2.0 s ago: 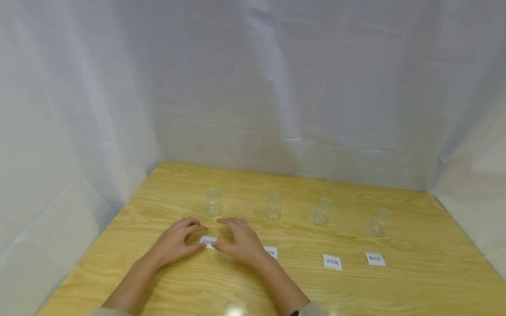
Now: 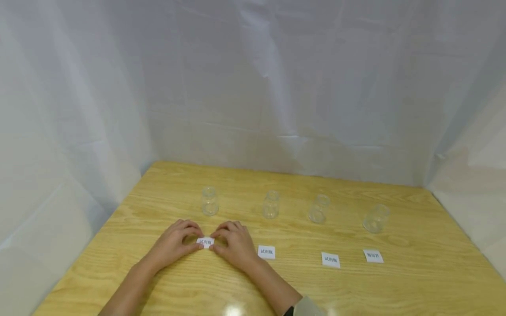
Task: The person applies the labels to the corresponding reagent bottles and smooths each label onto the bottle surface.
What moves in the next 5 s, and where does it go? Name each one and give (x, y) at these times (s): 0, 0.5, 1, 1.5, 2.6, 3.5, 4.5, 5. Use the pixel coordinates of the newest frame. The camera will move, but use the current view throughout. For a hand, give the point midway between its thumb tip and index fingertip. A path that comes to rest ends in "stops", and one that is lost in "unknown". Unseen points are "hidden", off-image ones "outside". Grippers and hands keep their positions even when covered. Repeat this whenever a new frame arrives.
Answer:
white printed label: (206, 242) (206, 241) (206, 241) (208, 240) (212, 236) (213, 229) stops
left hand: (200, 239) (201, 239) (200, 236) (201, 234) (200, 234) (203, 230) stops
right hand: (206, 239) (206, 238) (206, 235) (209, 233) (212, 226) stops

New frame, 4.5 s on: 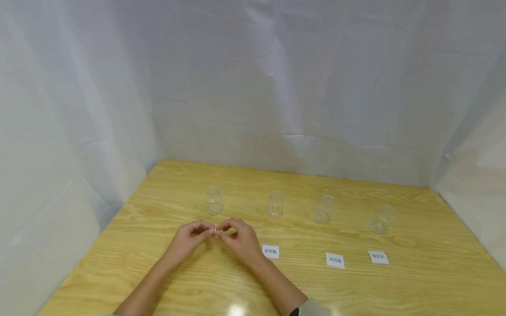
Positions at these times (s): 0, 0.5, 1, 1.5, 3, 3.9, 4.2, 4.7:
white printed label: (215, 229) (217, 231) (218, 229) (219, 228) (222, 223) (223, 221) stops
white label backing paper: hidden hidden hidden hidden (211, 225) (210, 224) (208, 221) (198, 227)
left hand: (209, 228) (209, 228) (207, 228) (206, 227) (200, 223) (198, 222) (196, 220) (186, 224)
right hand: (212, 228) (215, 227) (217, 225) (219, 223) (224, 220) (227, 218) stops

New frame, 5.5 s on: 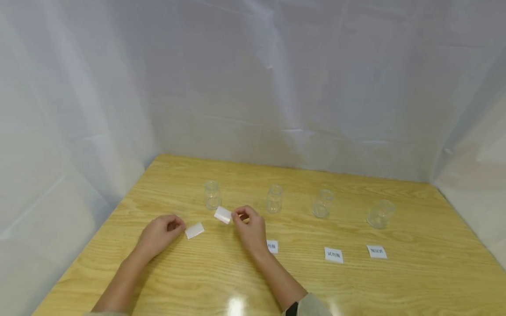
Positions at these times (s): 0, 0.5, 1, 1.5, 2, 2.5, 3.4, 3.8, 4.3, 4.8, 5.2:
white printed label: (223, 215) (223, 215) (224, 211) (226, 215) (223, 215) (222, 212) (223, 213) (219, 213) (215, 209) (212, 205) (212, 205)
left hand: (181, 224) (198, 214) (221, 219) (220, 217) (216, 214) (210, 211) (211, 210) (208, 209) (202, 206) (199, 204) (199, 204)
right hand: (227, 212) (227, 212) (226, 212) (221, 212) (221, 212) (224, 209) (226, 210) (222, 210) (217, 205) stops

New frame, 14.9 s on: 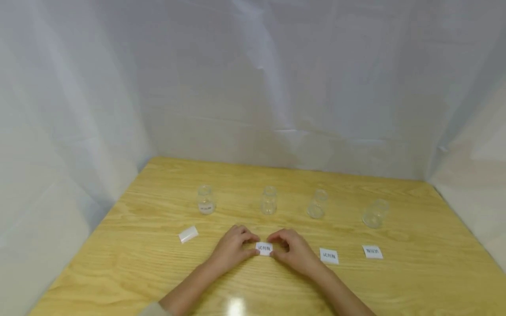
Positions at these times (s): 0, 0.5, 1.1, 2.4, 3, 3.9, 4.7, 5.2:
white printed label: (264, 248) (264, 249) (264, 249) (264, 247) (266, 243) (270, 243) (270, 241) (274, 228)
left hand: (253, 243) (253, 244) (254, 245) (253, 244) (253, 238) (256, 239) (255, 239) (259, 229)
right hand: (262, 244) (262, 245) (262, 244) (262, 244) (264, 239) (266, 232) (267, 230) (270, 228)

